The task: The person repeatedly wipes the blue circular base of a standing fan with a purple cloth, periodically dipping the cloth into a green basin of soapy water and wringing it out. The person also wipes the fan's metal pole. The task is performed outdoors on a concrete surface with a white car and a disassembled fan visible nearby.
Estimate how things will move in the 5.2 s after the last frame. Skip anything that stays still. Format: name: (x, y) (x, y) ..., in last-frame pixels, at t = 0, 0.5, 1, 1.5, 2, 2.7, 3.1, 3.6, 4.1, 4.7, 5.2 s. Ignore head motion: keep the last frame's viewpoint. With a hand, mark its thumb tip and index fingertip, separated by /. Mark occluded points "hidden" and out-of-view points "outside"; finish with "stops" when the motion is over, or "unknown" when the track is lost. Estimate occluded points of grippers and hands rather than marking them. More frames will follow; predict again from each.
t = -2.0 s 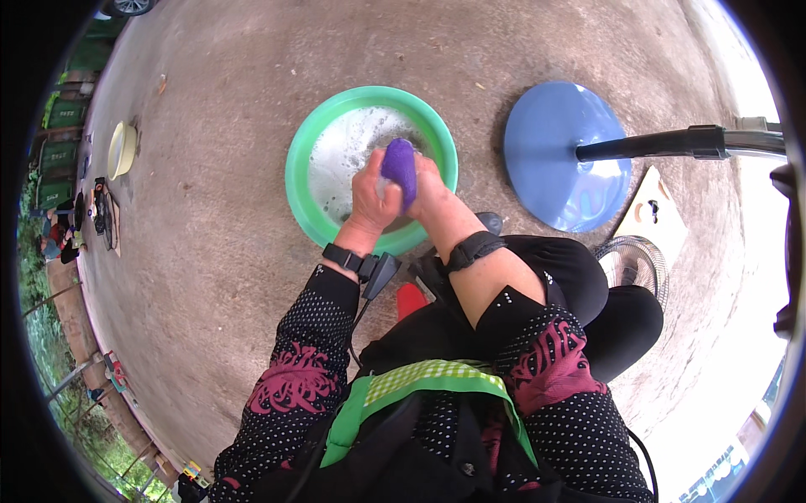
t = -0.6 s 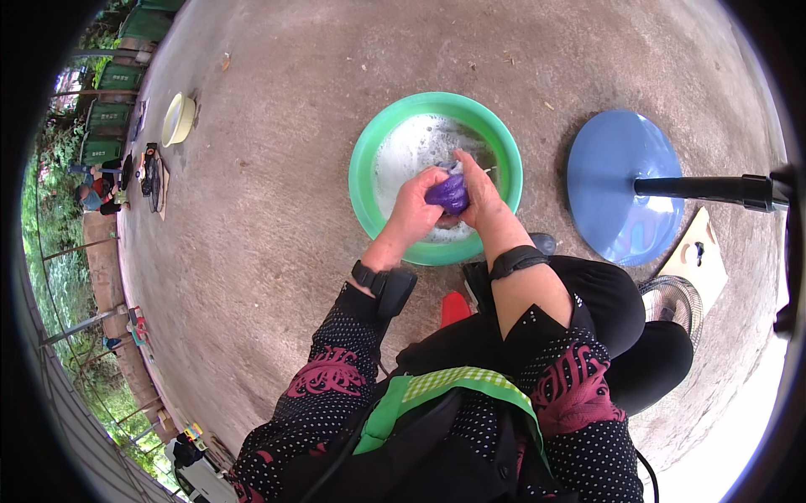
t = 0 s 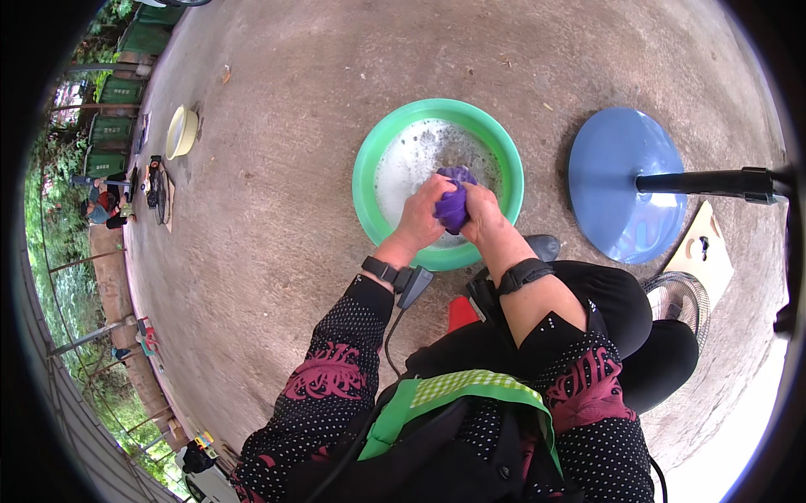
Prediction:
purple cloth: (453, 199) (452, 190) (408, 209) (396, 197) (373, 172) (396, 150) (431, 165) (407, 175) (409, 175) (397, 177) (392, 178)
left hand: (452, 208)/(454, 189) (421, 203)/(426, 189) (448, 227)/(446, 203) (419, 203)/(420, 186) (349, 186)/(335, 145) (380, 167)/(360, 138) (409, 211)/(387, 167) (367, 165)/(407, 135) (421, 161)/(408, 146) (410, 167)/(387, 152) (372, 156)/(370, 136)
right hand: (456, 183)/(445, 173) (462, 181)/(467, 175) (448, 171)/(465, 160) (400, 178)/(410, 163) (413, 144)/(387, 161) (439, 136)/(398, 150) (415, 164)/(409, 162) (396, 176)/(389, 171) (391, 198)/(392, 188) (407, 212)/(424, 181) (395, 159)/(383, 179)

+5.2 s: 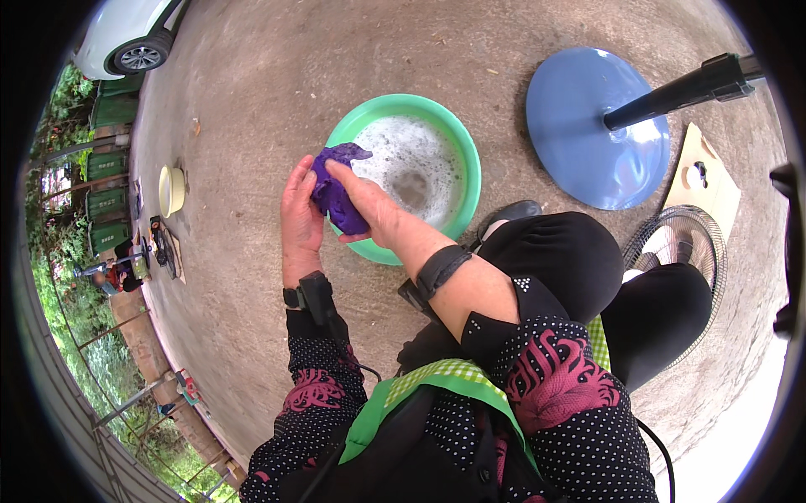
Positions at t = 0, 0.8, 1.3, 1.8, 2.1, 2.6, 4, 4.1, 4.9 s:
purple cloth: (338, 187) (311, 207) (332, 178) (333, 169) (349, 188) (334, 187) (382, 163) (376, 164) (321, 212)
left hand: (313, 173)/(311, 154) (270, 189)/(290, 165) (339, 162)/(327, 157) (349, 154)/(345, 160) (330, 162)/(343, 167) (343, 203)/(305, 161) (369, 177)/(368, 167) (372, 182)/(369, 170) (275, 222)/(294, 143)
right hand: (327, 171)/(330, 191) (298, 196)/(308, 219) (321, 209)/(339, 200) (367, 200)/(360, 151) (362, 208)/(372, 170) (317, 176)/(314, 192) (390, 176)/(391, 160) (387, 174)/(381, 158) (311, 204)/(312, 222)

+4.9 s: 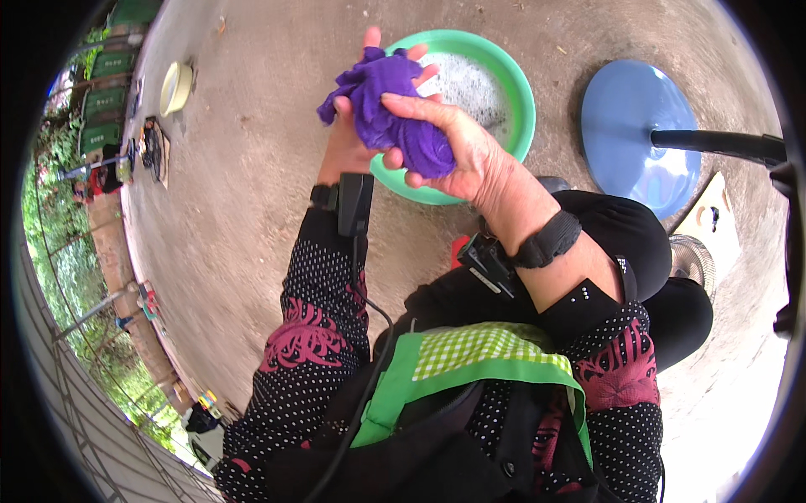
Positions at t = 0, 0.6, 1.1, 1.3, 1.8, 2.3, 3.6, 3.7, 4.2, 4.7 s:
purple cloth: (392, 108) (406, 139) (453, 116) (457, 124) (443, 133) (416, 102) (765, 169) (779, 189) (781, 225) (774, 242)
left hand: (335, 103)/(375, 32) (416, 62)/(416, 57) (443, 76)/(442, 72) (454, 84)/(450, 78) (448, 97)/(441, 92) (394, 89)/(374, 43) (739, 81)/(730, 47) unknown
right hand: (393, 93)/(377, 116) (382, 157)/(389, 161) (425, 145)/(443, 143) (429, 145)/(453, 133) (427, 158)/(456, 113) (404, 100)/(406, 114) (780, 225)/(783, 183) (785, 258)/(788, 232) unknown

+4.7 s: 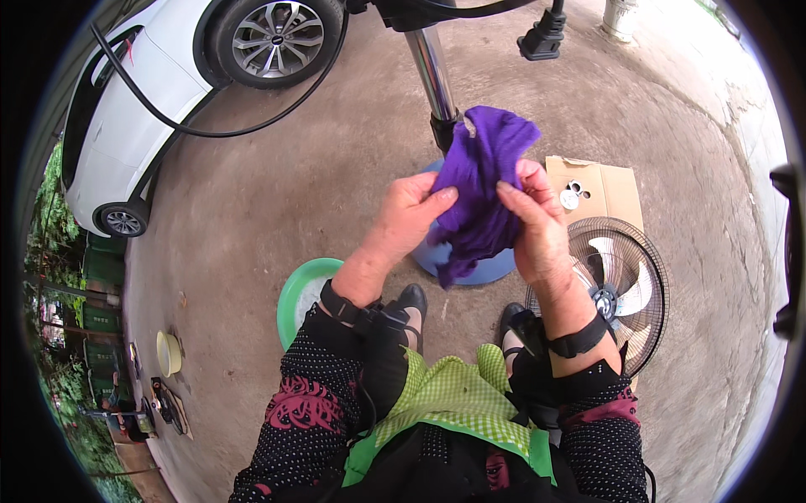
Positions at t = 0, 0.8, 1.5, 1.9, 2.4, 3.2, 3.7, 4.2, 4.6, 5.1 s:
purple cloth: (482, 189) (483, 210) (461, 192) (524, 171) (502, 203) (414, 113) (404, 94) (423, 131) (436, 154) (443, 172)
left hand: (453, 190)/(463, 180) (467, 207)/(455, 165) (408, 170)/(409, 169) (470, 246)/(473, 232) (507, 230)/(494, 181) (426, 80)/(416, 69) (428, 80)/(419, 76) (451, 106)/(442, 102) (456, 128)/(449, 136) (473, 172)/(465, 177)
right hand: (501, 190)/(508, 163) (507, 211)/(491, 153) (515, 166)/(525, 121) (552, 136)/(561, 116) (504, 175)/(491, 146) (482, 164)/(502, 127) (480, 185)/(480, 168) (483, 195)/(481, 181) (472, 208)/(466, 196) (456, 225)/(453, 213)

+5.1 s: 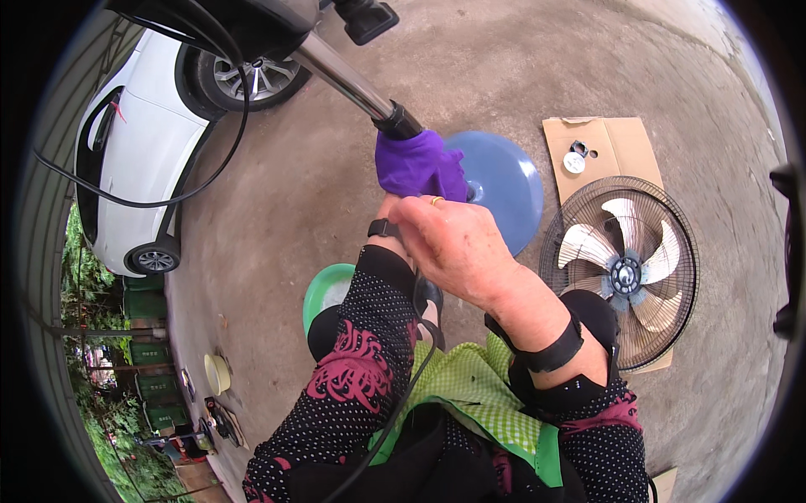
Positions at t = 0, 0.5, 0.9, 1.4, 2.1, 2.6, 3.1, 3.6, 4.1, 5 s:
purple cloth: (418, 165) (393, 168) (387, 129) (406, 159) (433, 177) (449, 197) (466, 216) (493, 186) (488, 232) (501, 165)
left hand: (449, 159)/(443, 166) (414, 168)/(407, 172) (371, 145)/(365, 148) (388, 175)/(381, 177) (459, 165)/(450, 163) (474, 192)/(460, 180) (493, 211)/(478, 202) (513, 189)/(507, 189) (509, 228)/(506, 219) (527, 169)/(514, 160)
right hand: (407, 229)/(401, 219) (405, 228)/(398, 218) (399, 262)/(397, 253) (389, 279)/(389, 273) (400, 282)/(403, 279) (399, 278)/(405, 276) (423, 286)/(425, 277) (450, 282)/(453, 270) (454, 290)/(455, 270) (473, 259)/(469, 228)

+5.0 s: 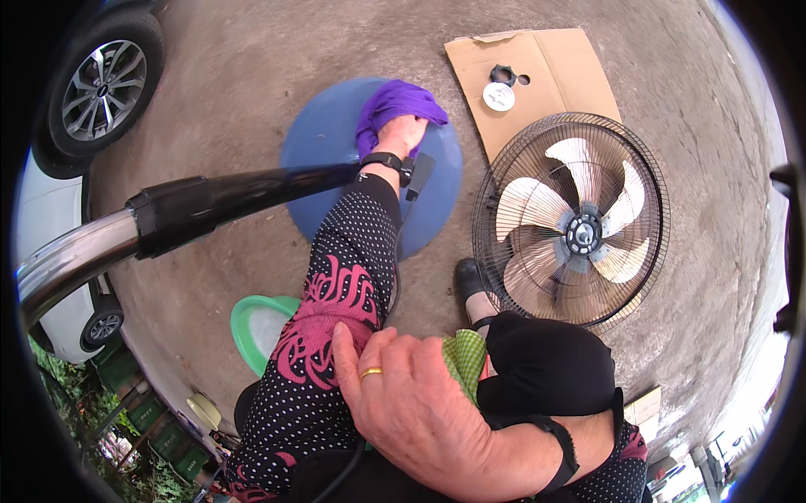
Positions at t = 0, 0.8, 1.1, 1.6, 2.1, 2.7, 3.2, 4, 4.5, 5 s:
purple cloth: (395, 113) (377, 235) (320, 218) (351, 118) (340, 102) (304, 169) (351, 226) (327, 120) (336, 104) (317, 207)
left hand: (431, 112)/(411, 102) (401, 257)/(405, 249) (341, 222)/(343, 208) (366, 134)/(372, 118) (364, 98)/(363, 84) (312, 163)/(302, 155) (370, 219)/(369, 222) (343, 124)/(349, 111) (349, 102)/(345, 96) (330, 193)/(328, 199)
right hand: (377, 380)/(356, 327) (346, 401)/(329, 359) (357, 395)/(341, 349) (356, 367)/(345, 322) (363, 356)/(351, 311) (367, 394)/(347, 352) (366, 426)/(346, 390) (372, 374)/(356, 337) (376, 367)/(357, 332) (398, 418)/(368, 387)

